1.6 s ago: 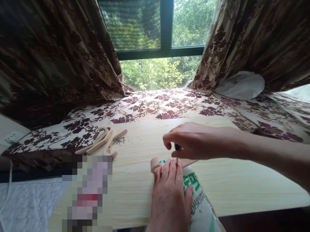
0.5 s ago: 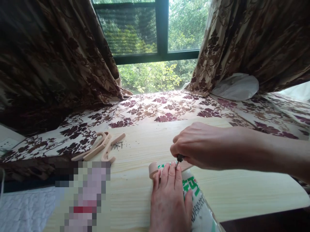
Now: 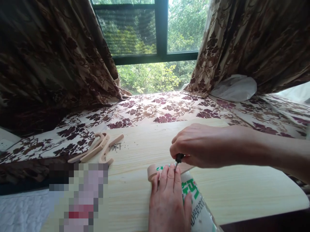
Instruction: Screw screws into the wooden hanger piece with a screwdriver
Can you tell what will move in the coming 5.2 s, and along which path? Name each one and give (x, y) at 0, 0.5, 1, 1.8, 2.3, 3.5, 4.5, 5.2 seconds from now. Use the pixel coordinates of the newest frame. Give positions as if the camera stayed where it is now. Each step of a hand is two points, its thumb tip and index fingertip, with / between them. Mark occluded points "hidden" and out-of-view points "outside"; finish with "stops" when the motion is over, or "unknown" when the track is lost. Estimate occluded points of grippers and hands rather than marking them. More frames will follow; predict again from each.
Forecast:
right hand: (188, 155)/(184, 162) (186, 159)/(191, 165) (183, 156)/(185, 158) (184, 157)/(188, 157) (182, 158)/(191, 162) (191, 156)/(192, 164) (185, 159)/(187, 162) (182, 158)/(184, 162)

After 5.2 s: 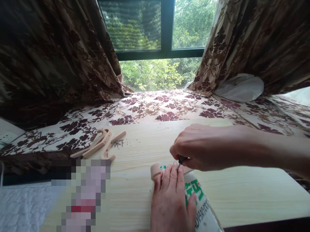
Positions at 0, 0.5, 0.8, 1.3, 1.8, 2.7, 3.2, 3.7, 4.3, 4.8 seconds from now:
right hand: (188, 158)/(190, 162) (190, 157)/(199, 163) (193, 156)/(197, 163) (195, 154)/(194, 161) (196, 150)/(194, 158) (193, 154)/(195, 162) (193, 157)/(193, 161) (189, 159)/(191, 161) (190, 161)/(190, 162) (183, 160)/(185, 159)

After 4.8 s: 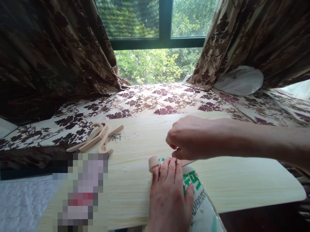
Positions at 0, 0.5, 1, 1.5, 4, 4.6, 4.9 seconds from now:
small black-handled screwdriver: (178, 150) (182, 150) (182, 150) (178, 154) (180, 158) (182, 154) (184, 149)
left hand: (192, 181)/(181, 161) (192, 182)/(181, 160) (190, 183)/(180, 160) (189, 184)/(181, 161) (187, 189)/(181, 166) (194, 186)/(180, 161) (194, 186)/(179, 160)
right hand: (181, 153)/(183, 152) (186, 151)/(190, 153) (187, 150)/(194, 152) (189, 148)/(195, 154) (192, 157)/(200, 164) (190, 152)/(177, 155) (183, 151)/(174, 154)

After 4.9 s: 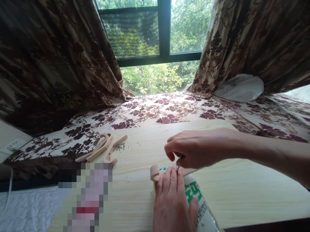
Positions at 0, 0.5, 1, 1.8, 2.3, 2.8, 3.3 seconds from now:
right hand: (182, 160)/(174, 163) (188, 158)/(185, 166) (190, 159)/(186, 165) (185, 160)/(183, 159) (185, 162)/(181, 160) (185, 160)/(182, 160) (183, 158)/(185, 157)

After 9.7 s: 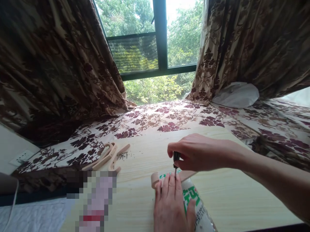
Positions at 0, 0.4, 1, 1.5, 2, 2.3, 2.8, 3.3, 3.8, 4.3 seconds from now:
small black-handled screwdriver: (176, 159) (176, 159) (175, 158) (174, 157) (174, 158) (174, 160) (172, 160) (173, 159) (177, 157) (174, 144)
left hand: (188, 199)/(178, 176) (187, 200)/(178, 176) (190, 201)/(179, 176) (190, 202)/(179, 176) (190, 202)/(179, 176) (189, 202)/(179, 176) (189, 202)/(179, 177) (190, 202)/(180, 176) (192, 208)/(181, 177) (190, 184)/(178, 161)
right hand: (180, 162)/(174, 160) (178, 161)/(173, 162) (176, 162)/(176, 164) (174, 161)/(175, 161) (174, 162)/(177, 162) (175, 162)/(177, 165) (172, 162)/(175, 164) (171, 161)/(175, 162) (176, 160)/(176, 159) (174, 146)/(173, 147)

